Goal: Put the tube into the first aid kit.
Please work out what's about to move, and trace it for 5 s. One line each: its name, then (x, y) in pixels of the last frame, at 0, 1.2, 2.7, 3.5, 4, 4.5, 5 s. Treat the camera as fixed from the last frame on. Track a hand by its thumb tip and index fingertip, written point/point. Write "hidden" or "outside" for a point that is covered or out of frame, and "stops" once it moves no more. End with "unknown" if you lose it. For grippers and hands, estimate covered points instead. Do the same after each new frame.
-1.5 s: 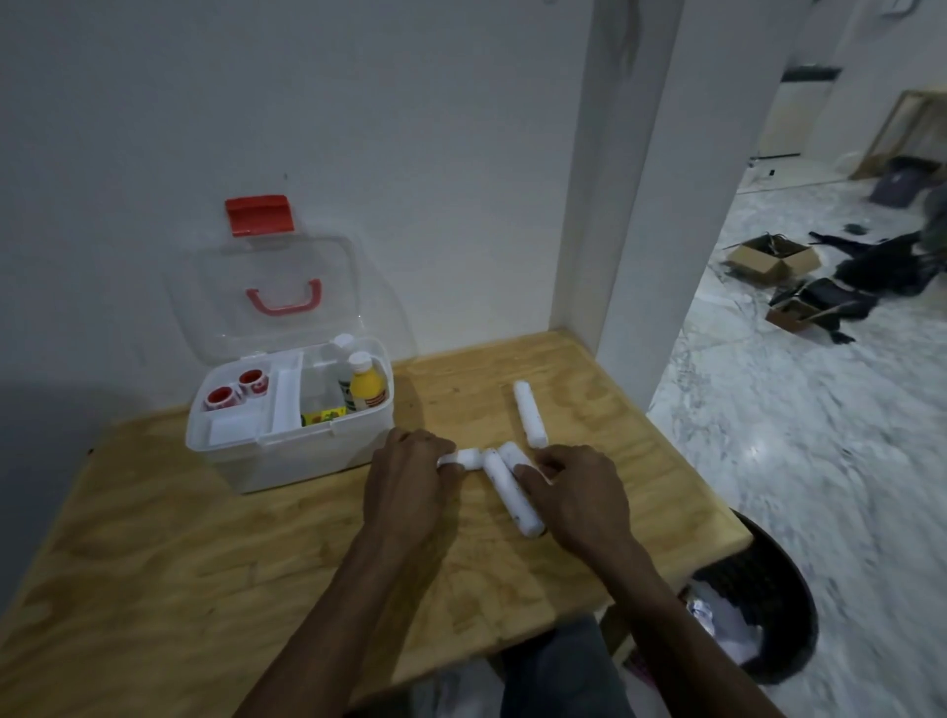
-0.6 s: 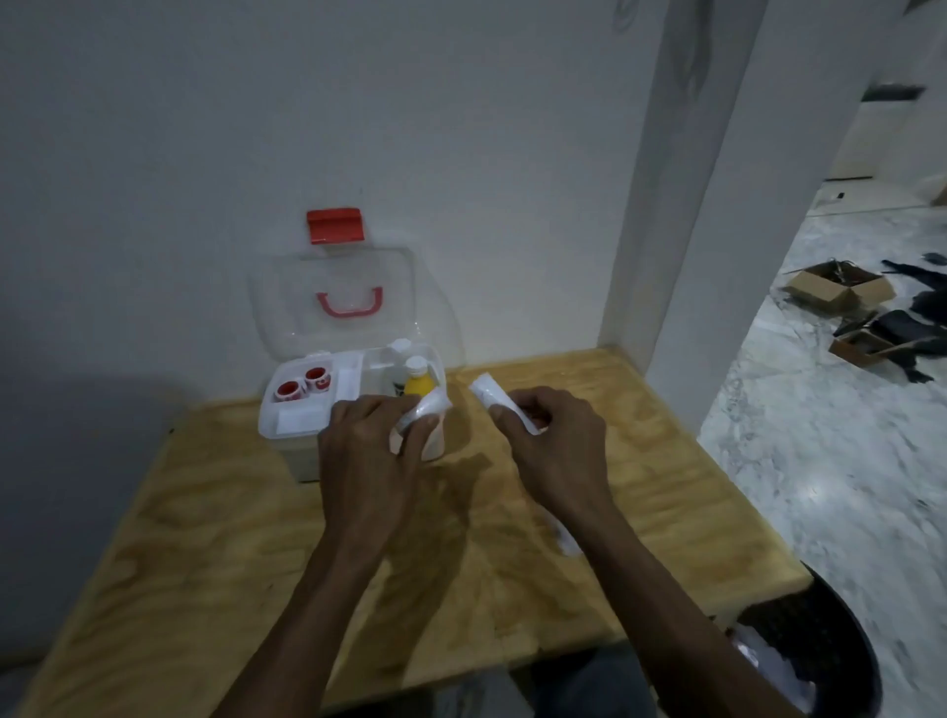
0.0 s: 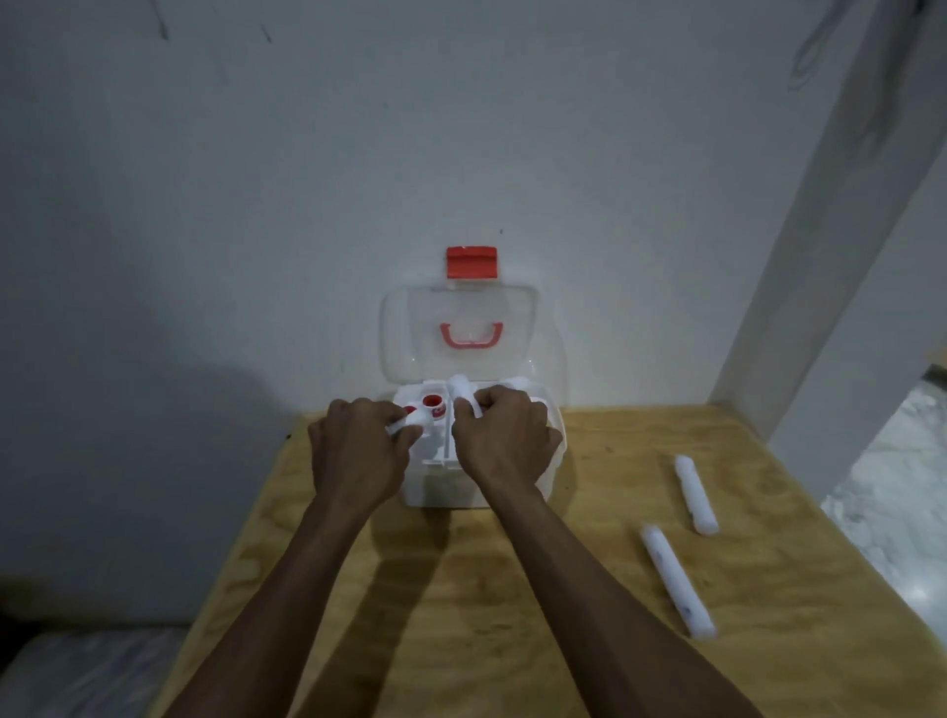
short white gauze roll: (410, 422) hidden (411, 442) stops
white tube-shaped roll: (465, 397) hidden (466, 419) stops
long white tube-shaped roll: (678, 580) (678, 580) (681, 586) (641, 529) (582, 498) (514, 421) (518, 429)
white tube-shaped roll: (695, 494) (695, 494) (697, 495) (687, 464) (640, 455) (561, 405) (554, 426)
left hand: (415, 418)/(400, 404) (426, 427)/(409, 416) (711, 540)/(652, 552) (661, 500)/(655, 484) (588, 468)/(583, 446) (520, 395)/(507, 380) (532, 414)/(521, 401)
right hand: (467, 388)/(475, 397) (462, 412)/(474, 407) (706, 472)/(720, 471) (684, 452)/(682, 427) (645, 434)/(652, 409) (559, 391)/(563, 370) (548, 422)/(550, 401)

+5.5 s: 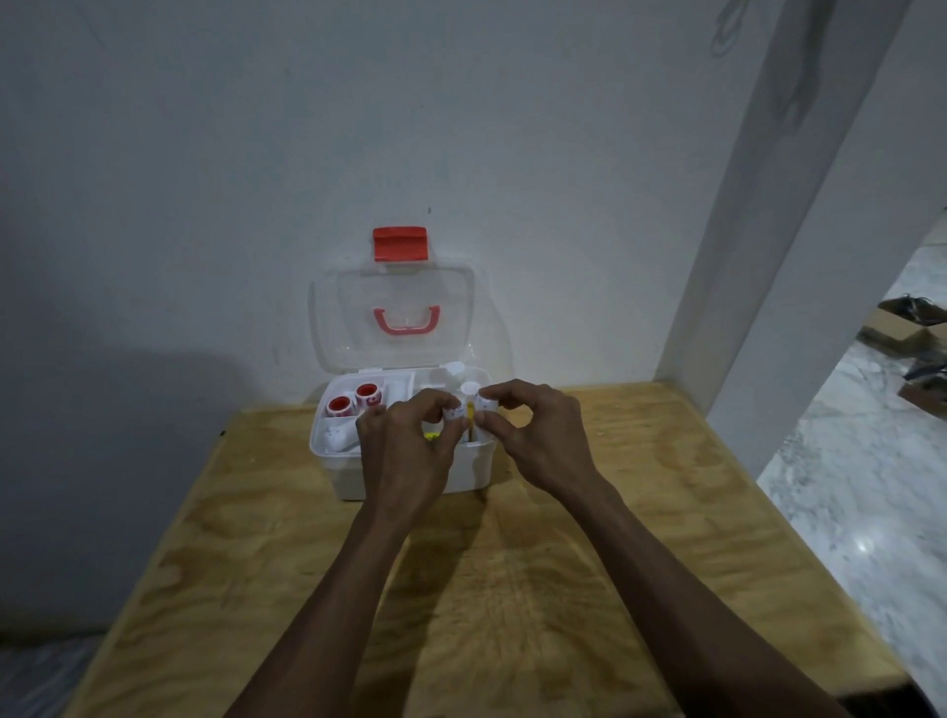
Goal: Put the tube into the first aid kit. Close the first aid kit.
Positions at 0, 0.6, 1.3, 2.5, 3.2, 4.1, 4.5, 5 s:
clear first aid kit lid with red handle and latch: (397, 317) (397, 317) (397, 317) (404, 319) (407, 394) (406, 395) (407, 405) (407, 407)
left hand: (462, 411)/(456, 402) (463, 416)/(454, 404) (459, 401)/(446, 386) (326, 278)/(314, 272) (344, 420)/(336, 404) (375, 405)/(363, 405) (389, 441)/(362, 398) (390, 451)/(365, 405)
right hand: (479, 411)/(482, 391) (480, 416)/(482, 401) (487, 387)/(493, 368) (483, 270)/(477, 266) (484, 397)/(480, 374) (445, 407)/(439, 400) (418, 444)/(437, 396) (422, 443)/(438, 396)

